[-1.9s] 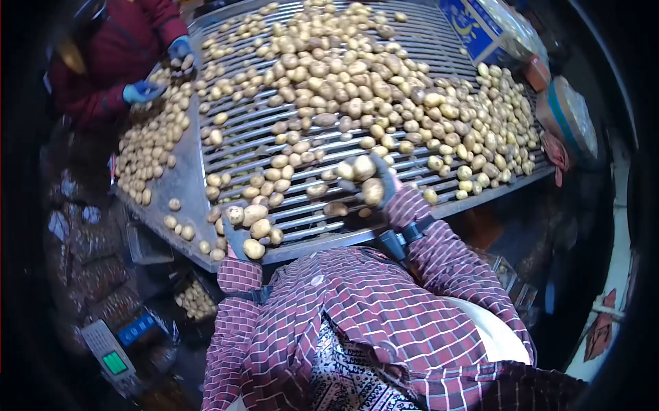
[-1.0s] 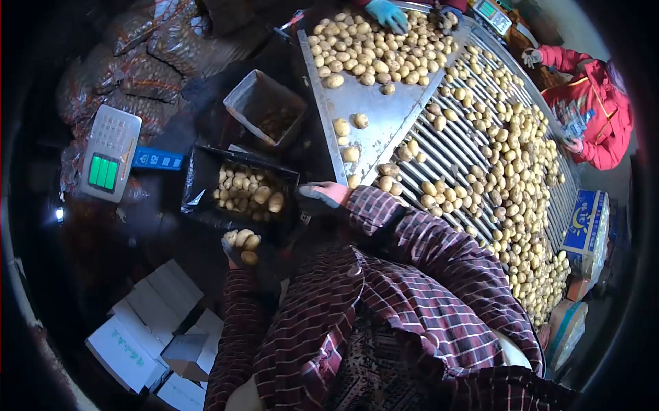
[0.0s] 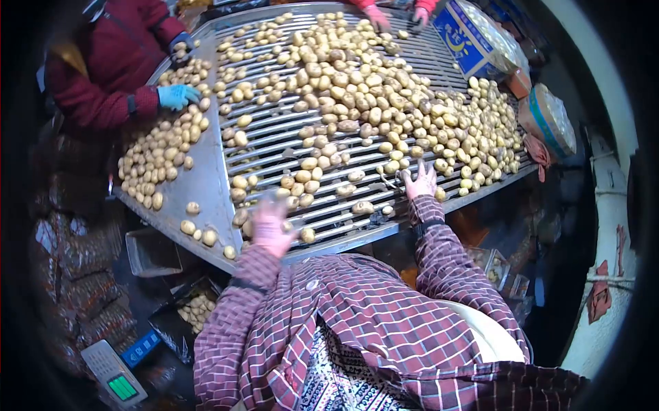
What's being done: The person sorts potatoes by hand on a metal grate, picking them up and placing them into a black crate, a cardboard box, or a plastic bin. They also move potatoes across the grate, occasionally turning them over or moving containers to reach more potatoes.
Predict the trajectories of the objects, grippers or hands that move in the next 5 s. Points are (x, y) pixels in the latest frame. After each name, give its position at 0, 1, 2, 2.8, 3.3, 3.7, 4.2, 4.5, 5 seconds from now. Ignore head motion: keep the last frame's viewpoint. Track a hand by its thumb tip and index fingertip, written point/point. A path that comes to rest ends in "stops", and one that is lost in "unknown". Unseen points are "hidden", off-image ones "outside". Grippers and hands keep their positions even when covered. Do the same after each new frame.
cluster of small potatoes: (300, 185) (207, 222) (202, 223) (202, 223) (198, 215) (196, 219) (191, 198) (188, 197) hidden
left hand: (297, 226)/(284, 198) (268, 241)/(255, 223) (262, 199)/(261, 187) (180, 305)/(169, 310) (234, 228)/(221, 210) (300, 253)/(304, 237) (219, 211)/(210, 192) (196, 226)/(176, 214) (211, 226)/(197, 213)
right hand: (404, 173)/(421, 161) (301, 186)/(293, 165) (301, 219)/(295, 200) (412, 189)/(427, 185) (283, 227)/(281, 196) (333, 199)/(340, 165) (238, 193)/(240, 157) (283, 195)/(281, 172) (292, 191)/(286, 175)

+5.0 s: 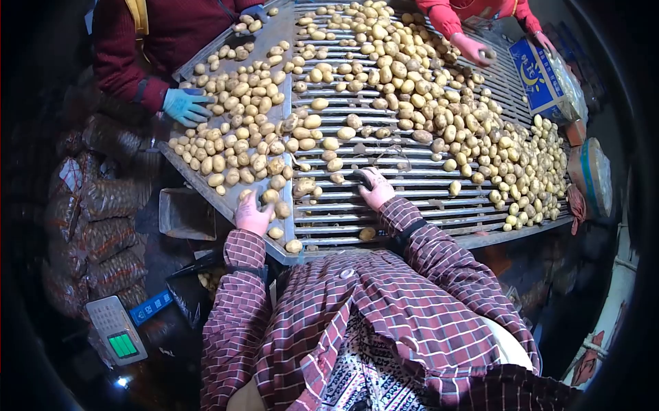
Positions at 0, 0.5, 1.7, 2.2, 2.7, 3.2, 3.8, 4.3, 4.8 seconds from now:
round yellow potato: (246, 196) (260, 204) hidden hidden hidden hidden hidden hidden hidden
large oval potato: hidden hidden hidden hidden hidden hidden (276, 165) (276, 160) (257, 191)
left hand: (267, 205)/(253, 188) (269, 212)/(250, 196) (203, 311)/(210, 296) (251, 228)/(248, 217) (267, 212)/(253, 202) (290, 189)/(283, 162) (185, 212)/(172, 212) (286, 170)/(275, 150) (241, 201)/(252, 184)

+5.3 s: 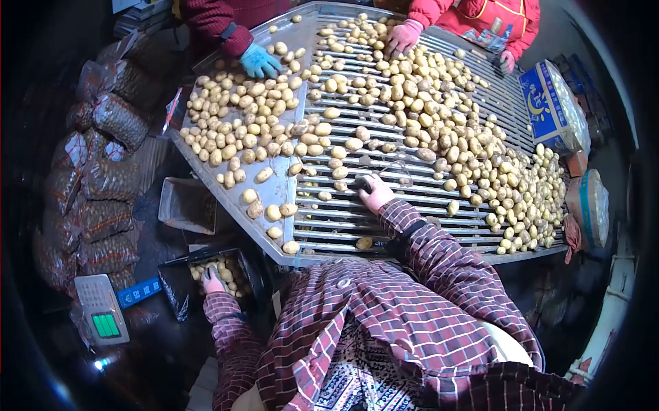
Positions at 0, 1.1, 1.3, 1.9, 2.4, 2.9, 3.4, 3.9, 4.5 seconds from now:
pair of tan potatoes: hidden hidden hidden hidden (228, 138) (187, 273) hidden hidden hidden
left hand: (209, 263)/(212, 262) (250, 184)/(239, 171) (252, 148)/(248, 135) (229, 133)/(226, 117) (237, 138)/(226, 127) (172, 271)/(174, 259) (227, 209)/(210, 199) (272, 213)/(249, 204) (265, 212)/(246, 205)
right hand: (360, 190)/(360, 175) (311, 189)/(298, 171) (352, 185)/(348, 163) (369, 188)/(374, 170) (370, 188)/(374, 170) (369, 189)/(373, 170) (360, 187)/(364, 168) (415, 106)/(421, 94) (416, 95)/(417, 86)

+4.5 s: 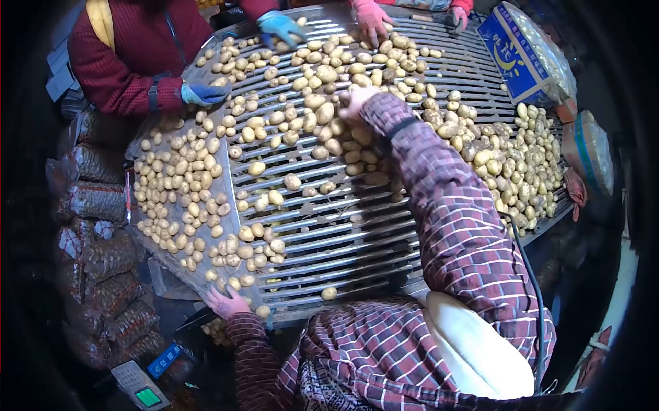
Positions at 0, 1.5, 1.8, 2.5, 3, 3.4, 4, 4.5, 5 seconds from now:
pair of oval yellow potatoes: hidden hidden (368, 259) (358, 265) (341, 275) (273, 316) (264, 342) (236, 341) hidden
handful of oval potatoes: hidden hidden hidden (399, 236) (439, 209) (344, 276) (298, 332) (332, 322) (302, 341)
left hand: (228, 287)/(211, 285) (249, 261)/(229, 251) (318, 236)/(315, 217) (364, 283)/(370, 269) (344, 284)/(338, 260) (257, 319)/(265, 305) (250, 343)/(255, 331) (236, 344)/(231, 340) (241, 355)/(240, 348)
right hand: (343, 113)/(344, 97) (409, 234)/(406, 227) (426, 253)/(425, 249) (401, 250)/(399, 228) (448, 195)/(427, 194) (344, 246)/(322, 261) (281, 318)/(301, 327) (333, 310)/(342, 322) (302, 337)/(308, 340)

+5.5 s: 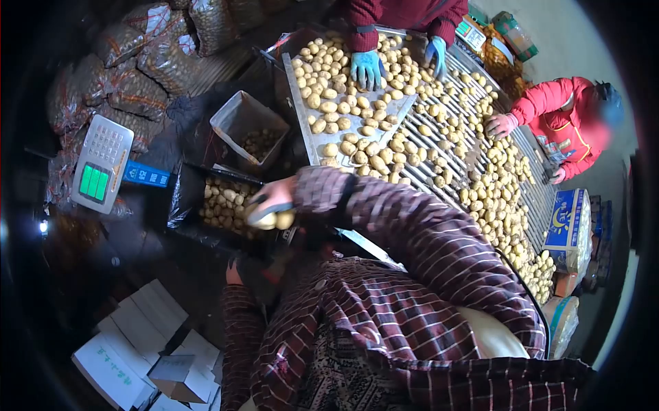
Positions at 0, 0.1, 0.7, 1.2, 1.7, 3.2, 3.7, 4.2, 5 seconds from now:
handful of oval potatoes: (270, 218) (237, 226) hidden hidden hidden hidden hidden hidden hidden
handful of pale potatoes: hidden hidden hidden hidden hidden (461, 250) (443, 254) stops
left hand: (241, 260)/(243, 252) (242, 259)/(244, 252) (325, 162)/(322, 152) (434, 243)/(434, 238) (456, 231)/(450, 227) (470, 240)/(466, 241) (451, 232)/(449, 241) (446, 229)/(453, 238) (446, 225)/(457, 238)
right hand: (252, 220)/(249, 220) (243, 242)/(230, 227) (432, 249)/(434, 239) (488, 245)/(490, 239) (480, 229)/(481, 221) (485, 250)/(485, 242) (486, 225)/(485, 216) (466, 258)/(463, 242) (517, 240)/(511, 228)

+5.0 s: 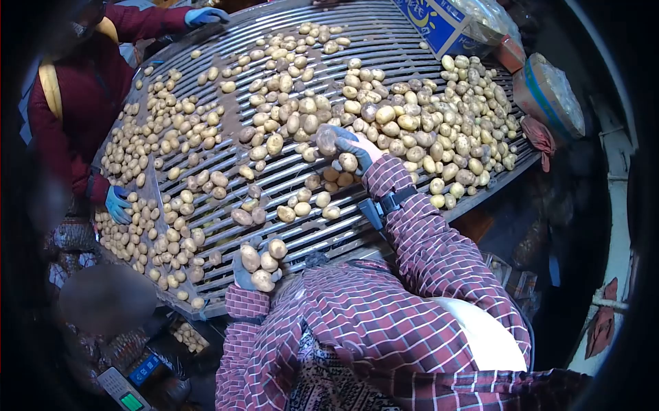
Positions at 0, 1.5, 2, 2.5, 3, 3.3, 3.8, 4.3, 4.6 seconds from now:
handful of yellow potatoes: hidden hidden hidden (252, 160) (214, 293) (200, 300) (135, 312) hidden hidden
cluster of tan potatoes: hidden hidden hidden hidden (322, 194) (322, 194) (322, 194) (318, 194) (252, 214)
left hand: (232, 248)/(262, 237) (168, 342)/(166, 339) (189, 246)/(194, 238) (205, 264)/(213, 250) (207, 280)/(214, 278) (195, 288)/(196, 271) (126, 311)/(126, 306) (170, 268)/(160, 260) (162, 271)/(158, 264)
right hand: (336, 139)/(323, 130) (182, 293)/(178, 285) (282, 169)/(286, 159) (246, 175)/(247, 157) (237, 233)/(235, 214) (215, 250)/(212, 231) (200, 250)/(200, 234) (335, 187)/(355, 181) (250, 211)/(256, 192)

